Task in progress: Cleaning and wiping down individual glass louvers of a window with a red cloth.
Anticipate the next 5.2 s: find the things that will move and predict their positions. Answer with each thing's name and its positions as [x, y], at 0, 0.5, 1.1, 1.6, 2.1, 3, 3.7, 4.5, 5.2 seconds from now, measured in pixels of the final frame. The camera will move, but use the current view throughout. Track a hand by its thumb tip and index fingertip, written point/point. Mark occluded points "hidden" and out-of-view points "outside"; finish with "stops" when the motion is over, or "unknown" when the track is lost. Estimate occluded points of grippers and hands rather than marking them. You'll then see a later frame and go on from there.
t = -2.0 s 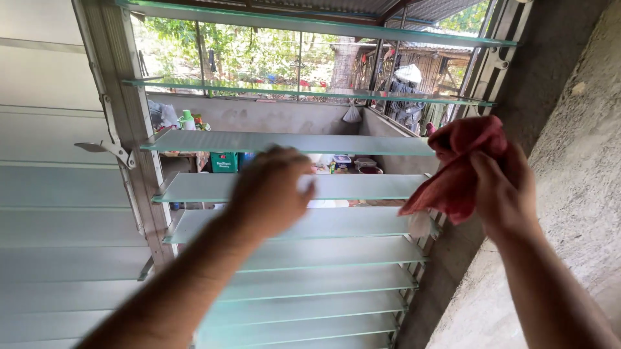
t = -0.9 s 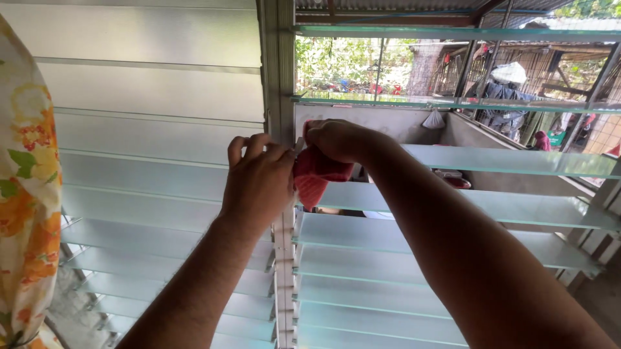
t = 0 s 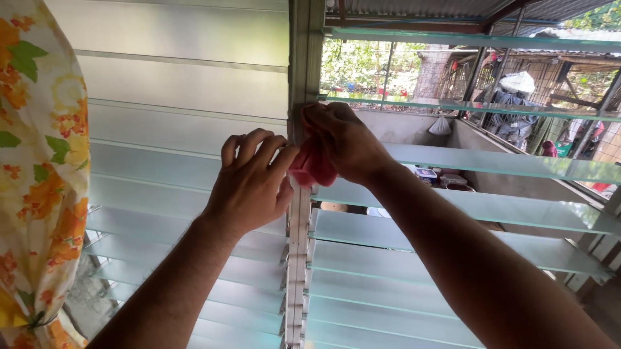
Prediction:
red cloth: [313, 161] [321, 173] [336, 178] [348, 185] [328, 179] [348, 177] [406, 209] [343, 169] [340, 167]
frosted glass louver panel: [184, 131] [184, 131] [182, 131] [183, 131] [181, 137] [166, 137] stops
left hand: [282, 181]/[292, 148] [286, 159]/[290, 149] [279, 157]/[283, 150] [278, 219]/[281, 204] [301, 178]/[298, 174] [307, 164]/[302, 161] [307, 173]/[300, 169] [305, 164]/[303, 167] [309, 162]/[304, 166]
right hand: [315, 134]/[306, 117] [325, 148]/[307, 146] [343, 147]/[339, 144] [358, 173]/[351, 152] [326, 166]/[325, 148] [353, 172]/[345, 152] [434, 200]/[416, 189] [406, 175]/[354, 150] [381, 163]/[349, 139]

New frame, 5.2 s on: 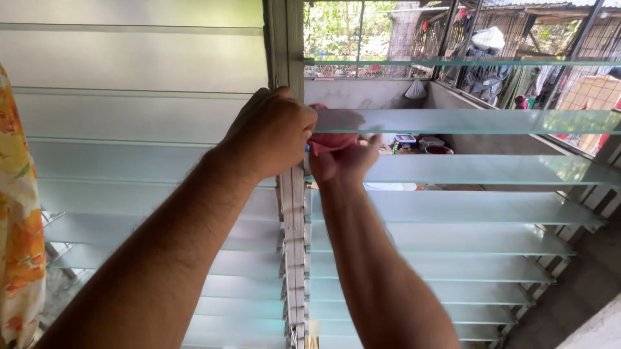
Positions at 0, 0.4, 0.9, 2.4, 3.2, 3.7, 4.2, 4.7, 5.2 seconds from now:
red cloth: [333, 136] [334, 142] [402, 138] [343, 140] [493, 140] [383, 140] [400, 140] [535, 135] [572, 168]
left hand: [304, 133]/[298, 138] [299, 135]/[296, 136] [296, 133]/[294, 137] [294, 133]/[299, 134] [303, 130]/[300, 133] [290, 136]/[297, 132] [301, 137]/[303, 130] [296, 138]/[299, 133] [318, 130]/[312, 133]
right hand: [376, 127]/[340, 105] [387, 138]/[341, 108] [470, 154]/[419, 108] [420, 142]/[366, 114] [576, 135]/[518, 132] [447, 121]/[413, 142] [435, 117]/[414, 132] [617, 143]/[561, 104] outside/[610, 125]

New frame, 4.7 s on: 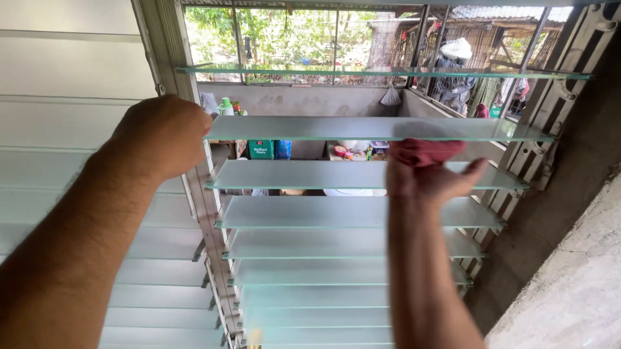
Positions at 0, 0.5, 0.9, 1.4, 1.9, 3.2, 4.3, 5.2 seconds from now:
red cloth: [427, 149] [418, 183] [257, 122] [475, 157] [374, 190] [383, 145] [403, 155] [494, 162]
left hand: [187, 147]/[194, 142] [210, 140]/[207, 142] [214, 152]/[214, 141] [232, 163]/[204, 154] [321, 182]/[337, 160] [319, 151]/[360, 127] [357, 132]/[382, 120] [485, 132]/[482, 133]
right hand: [488, 159]/[449, 122] [468, 183]/[447, 144] [258, 121]/[268, 128] [461, 156]/[459, 148] [450, 194]/[449, 145] [488, 146]/[485, 133] [486, 145]/[483, 133] outside

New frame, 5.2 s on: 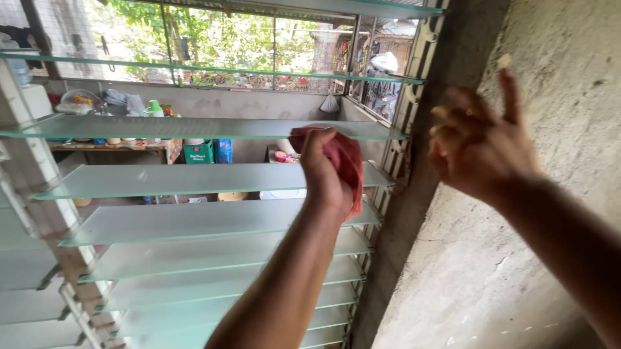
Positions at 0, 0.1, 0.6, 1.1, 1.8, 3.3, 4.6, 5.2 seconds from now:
red cloth: [340, 163] [372, 167] [363, 155] [392, 162] [395, 163] [373, 101] [408, 253] [264, 132]
left hand: [328, 135]/[329, 137] [360, 129]/[363, 140] [347, 137]/[344, 131] [373, 143]/[385, 136] [356, 117]/[371, 124] [417, 149]/[400, 140] [362, 217]/[345, 217] [229, 198]/[227, 188]
right hand: [434, 141]/[442, 135] [422, 150]/[432, 144] [416, 143]/[419, 136] [408, 143]/[415, 136] [403, 147]/[417, 140] [423, 146]/[431, 145] unknown

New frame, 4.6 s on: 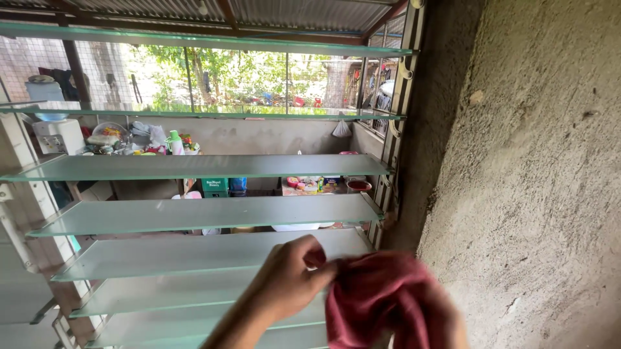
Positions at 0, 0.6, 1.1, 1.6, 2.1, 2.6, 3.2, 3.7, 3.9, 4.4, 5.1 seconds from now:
red cloth: [383, 301] [234, 172] [369, 276] [426, 281] [384, 277] [354, 207] [311, 184] [278, 195] [112, 206] [239, 245] [373, 211]
frosted glass louver slat: [209, 166] [209, 166] [220, 173] [240, 162] [240, 154] [224, 166] [198, 164] [223, 168] [215, 165] [227, 156] [227, 156]
left hand: [335, 258]/[320, 258] [198, 236]/[201, 225] [306, 191]/[303, 186] [334, 164]/[331, 168] [384, 252]/[371, 207] [285, 162]/[282, 149] [251, 160]/[251, 162] [88, 176]/[88, 170] [79, 178]/[76, 176] [229, 230]/[225, 196] [354, 182]/[354, 184]

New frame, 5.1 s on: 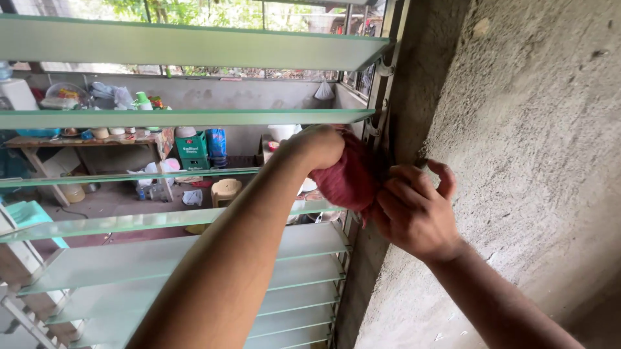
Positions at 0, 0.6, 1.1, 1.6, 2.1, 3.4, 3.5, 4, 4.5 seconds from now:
red cloth: [349, 176] [359, 169] [366, 173] [371, 178] [368, 186] [379, 146] [383, 137] [380, 141] [374, 139]
left hand: [329, 147]/[330, 149] [341, 152]/[340, 156] [353, 156]/[352, 156] [364, 161]/[362, 157] [366, 154]/[366, 152] [377, 167]/[378, 150] [381, 157]/[379, 139] [375, 169]/[375, 152] [373, 164]/[375, 144]
right hand: [371, 207]/[378, 200] [377, 200]/[380, 197] [380, 195]/[381, 191] [376, 196]/[378, 195] [374, 202]/[377, 198] [372, 212]/[378, 197] [371, 211]/[378, 196] [368, 212]/[376, 196] [370, 207]/[378, 197]

